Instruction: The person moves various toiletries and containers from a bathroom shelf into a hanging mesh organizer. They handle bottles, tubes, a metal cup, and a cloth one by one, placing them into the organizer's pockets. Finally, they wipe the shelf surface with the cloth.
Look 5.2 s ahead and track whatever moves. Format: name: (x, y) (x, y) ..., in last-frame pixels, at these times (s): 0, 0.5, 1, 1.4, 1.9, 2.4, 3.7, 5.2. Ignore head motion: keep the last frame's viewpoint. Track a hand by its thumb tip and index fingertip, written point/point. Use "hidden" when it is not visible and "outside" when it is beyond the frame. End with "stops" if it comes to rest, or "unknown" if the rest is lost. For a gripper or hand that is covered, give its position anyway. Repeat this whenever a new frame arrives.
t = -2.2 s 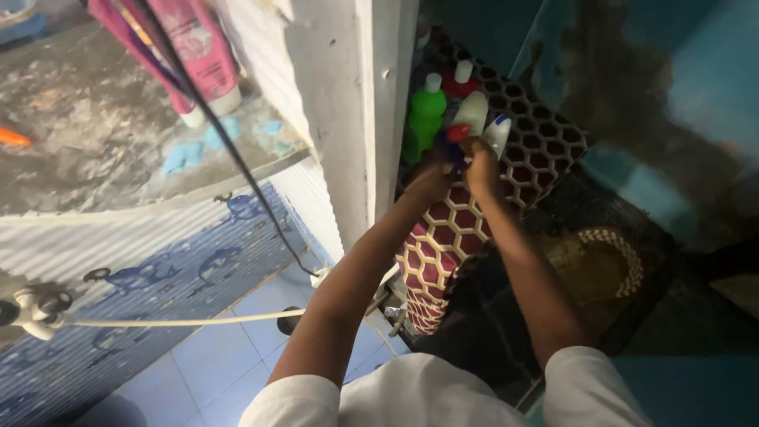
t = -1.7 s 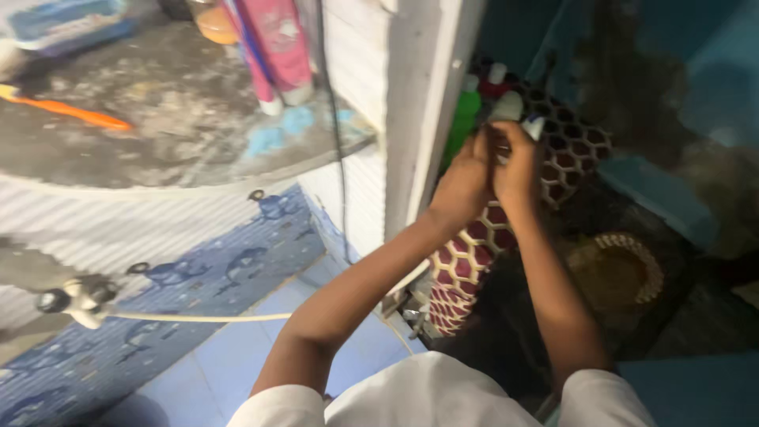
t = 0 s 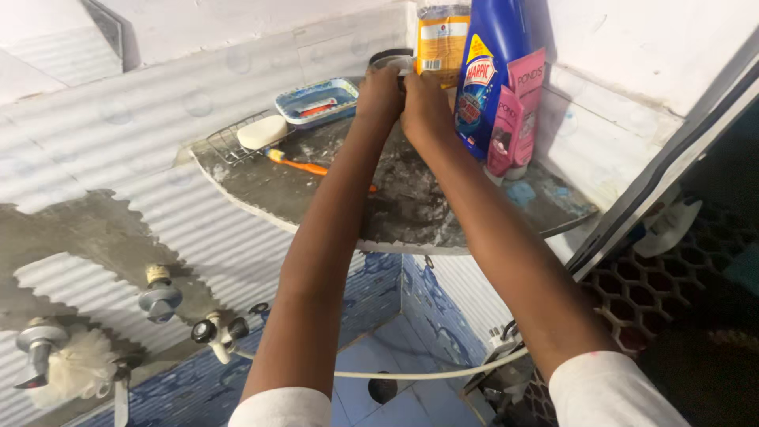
steel cup: (391, 64) (381, 55) (298, 163) (242, 350) (296, 408) (320, 411) (589, 351) (606, 327)
small clear plastic cup: hidden hidden hidden (231, 415) outside outside (639, 266) (659, 252)
small round bluish-white container: hidden hidden hidden (231, 351) (293, 399) (313, 397) (605, 347) (620, 320)
white sachet: hidden hidden hidden (235, 410) outside hidden (599, 366) hidden
small red tube: hidden hidden hidden (215, 383) (279, 426) (306, 415) (584, 356) (604, 330)
left hand: (403, 82)/(398, 74) (393, 71)/(366, 59) (296, 182)/(257, 162) (251, 421)/(210, 414) outside/(261, 414) (303, 424)/(290, 403) (567, 341)/(558, 334) (596, 325)/(576, 318)
right hand: (413, 101)/(410, 87) (416, 79)/(410, 73) (347, 109)/(338, 115) (290, 323)/(269, 297) (322, 399)/(307, 359) outside/(321, 401) (605, 274)/(611, 251) (641, 327)/(613, 309)

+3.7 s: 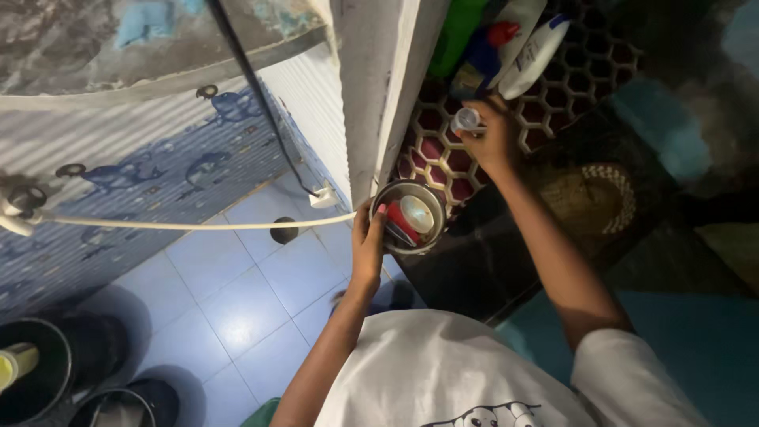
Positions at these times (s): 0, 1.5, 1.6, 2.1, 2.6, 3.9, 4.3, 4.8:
steel cup: (407, 217) (441, 191) (442, 191) (439, 188) (439, 187) (437, 185) (441, 191) (450, 187)
small clear plastic cup: (467, 121) (484, 102) stops
small round bluish-white container: (416, 213) (459, 183) (459, 185) (467, 179) (490, 126) (494, 115) stops
white sachet: (401, 234) hidden hidden (453, 197) (445, 196) (457, 193) (456, 182) (489, 119)
small red tube: (400, 222) (463, 190) (464, 189) (452, 181) (447, 180) (453, 181) (463, 185) (476, 189)
left hand: (380, 208)/(384, 199) (425, 190)/(416, 182) (425, 190)/(415, 182) (423, 187)/(414, 179) (417, 184)/(407, 175) (420, 187)/(408, 178) (423, 191)/(408, 184) (428, 188)/(415, 181)
right hand: (459, 130)/(466, 102) (469, 192)/(440, 172) (470, 192)/(443, 176) (470, 189)/(442, 165) (487, 144)/(473, 115) (445, 204)/(441, 191) (449, 184)/(445, 178) (486, 117)/(487, 114)

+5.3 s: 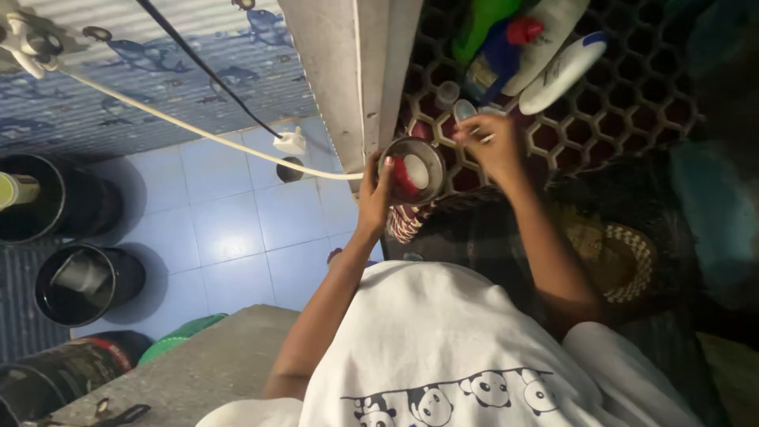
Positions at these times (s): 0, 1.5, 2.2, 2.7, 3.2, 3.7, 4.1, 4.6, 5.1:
steel cup: (412, 171) (410, 170) (401, 162) (401, 165) (417, 164) (461, 159) (532, 140) (566, 117) (581, 119)
small red tube: (403, 177) (499, 109) (516, 122) stops
round white lid: (416, 171) (415, 169) (414, 168) (413, 167) (475, 109) (477, 127) stops
left hand: (388, 161)/(387, 151) (385, 164)/(384, 150) (383, 152)/(383, 141) (381, 150)/(381, 142) (395, 149)/(396, 140) (443, 148)/(435, 135) (479, 158)/(472, 145) (451, 166)/(446, 158) (424, 187)/(420, 171)
right hand: (458, 135)/(459, 128) (495, 110)/(502, 121) (414, 164)/(406, 156) (424, 164)/(427, 157) (487, 116)/(489, 114) (484, 156)/(488, 135) (561, 144)/(570, 128) (593, 117)/(599, 106) (563, 129)/(579, 130)

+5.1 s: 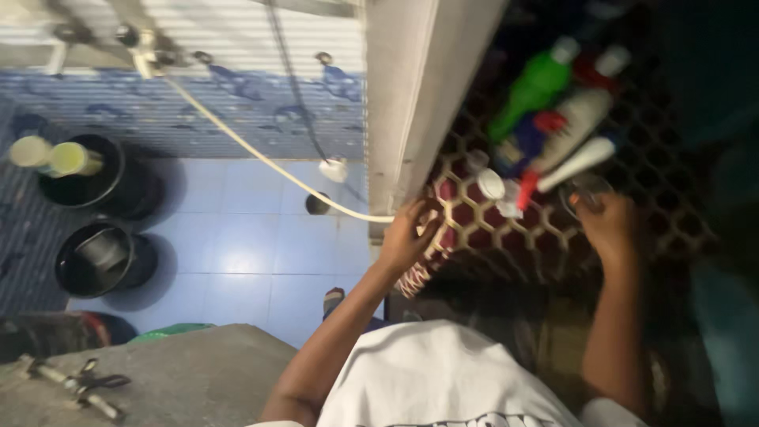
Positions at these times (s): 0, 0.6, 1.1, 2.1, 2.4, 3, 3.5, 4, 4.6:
steel cup: (587, 196) hidden hidden hidden hidden hidden hidden (556, 187) (556, 187)
clear bottle with orange label and cap: hidden hidden outside outside outside outside outside outside (518, 151)
left hand: (439, 220)/(438, 207) (184, 92)/(169, 84) (100, 19)/(83, 9) outside outside outside outside outside outside
right hand: (570, 201)/(584, 206) (201, 81)/(195, 67) (96, 5)/outside outside outside outside outside (207, 20)/outside (448, 203)/(516, 139)

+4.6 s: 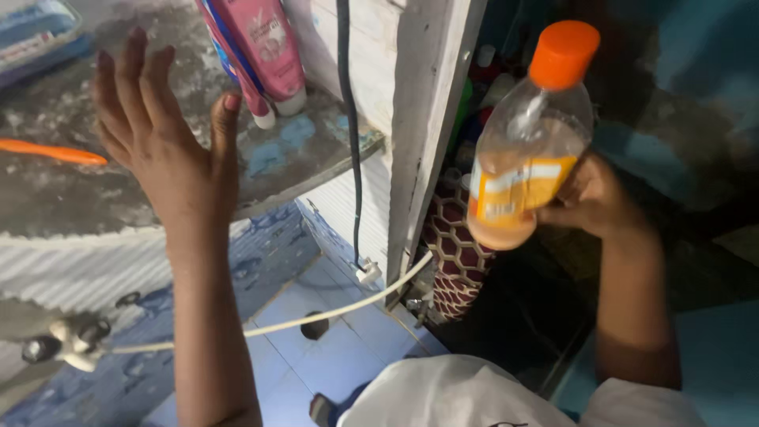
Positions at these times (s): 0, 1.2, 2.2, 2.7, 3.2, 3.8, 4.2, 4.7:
clear bottle with orange label and cap: (530, 148) hidden hidden hidden hidden hidden (434, 152) (434, 152)
small pink tube: (241, 65) (241, 65) (230, 59) (183, 117) (396, 219) (528, 149) (515, 154) (513, 160)
left hand: (238, 92)/(166, 55) (271, 111)/(210, 80) (264, 83)/(216, 47) (184, 142)/(184, 111) (362, 231)/(364, 213) (198, 114)/(151, 78) (198, 128)/(161, 95) (208, 123)/(172, 93)
right hand: (534, 213)/(538, 142) (438, 147)/(441, 132) (468, 154)/(502, 122) (423, 198)/(436, 167) (405, 234)/(405, 205) (534, 152)/(538, 144) (523, 154)/(525, 151) (517, 160)/(526, 149)

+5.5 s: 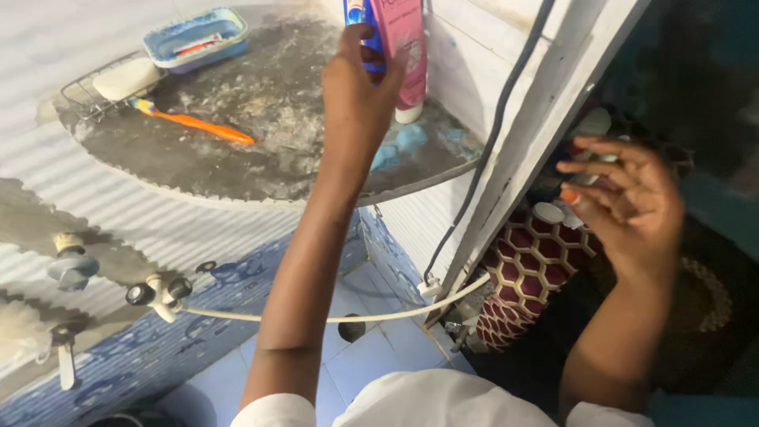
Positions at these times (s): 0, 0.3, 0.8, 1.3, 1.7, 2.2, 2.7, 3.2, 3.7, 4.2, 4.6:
large pink Pond's tube: (406, 50) (395, 46) (488, 177) (653, 181) (615, 192) (583, 208) (592, 207) (587, 215) stops
large blue Harpic bottle: (362, 24) (362, 24) (362, 24) (362, 24) (362, 24) (362, 24) (362, 24) (362, 24) (388, 32) (377, 1) (296, 19)
left hand: (404, 56)/(376, 33) (390, 62)/(377, 48) (445, 212)/(451, 185) (382, 119)/(364, 91) (323, 106)/(307, 91) (328, 96)/(329, 99) (328, 99)/(319, 92) (377, 97)/(342, 61) (417, 5)/outside outside (310, 8)/outside
right hand: (570, 189)/(591, 146) (534, 211)/(548, 167) (518, 255)/(548, 184) (634, 214)/(647, 196) (606, 203)/(612, 199) (575, 217)/(580, 211) (580, 217)/(598, 197) (597, 211)/(638, 184) (579, 223)/(625, 183) (567, 234)/(617, 200) (575, 248)/(617, 209)

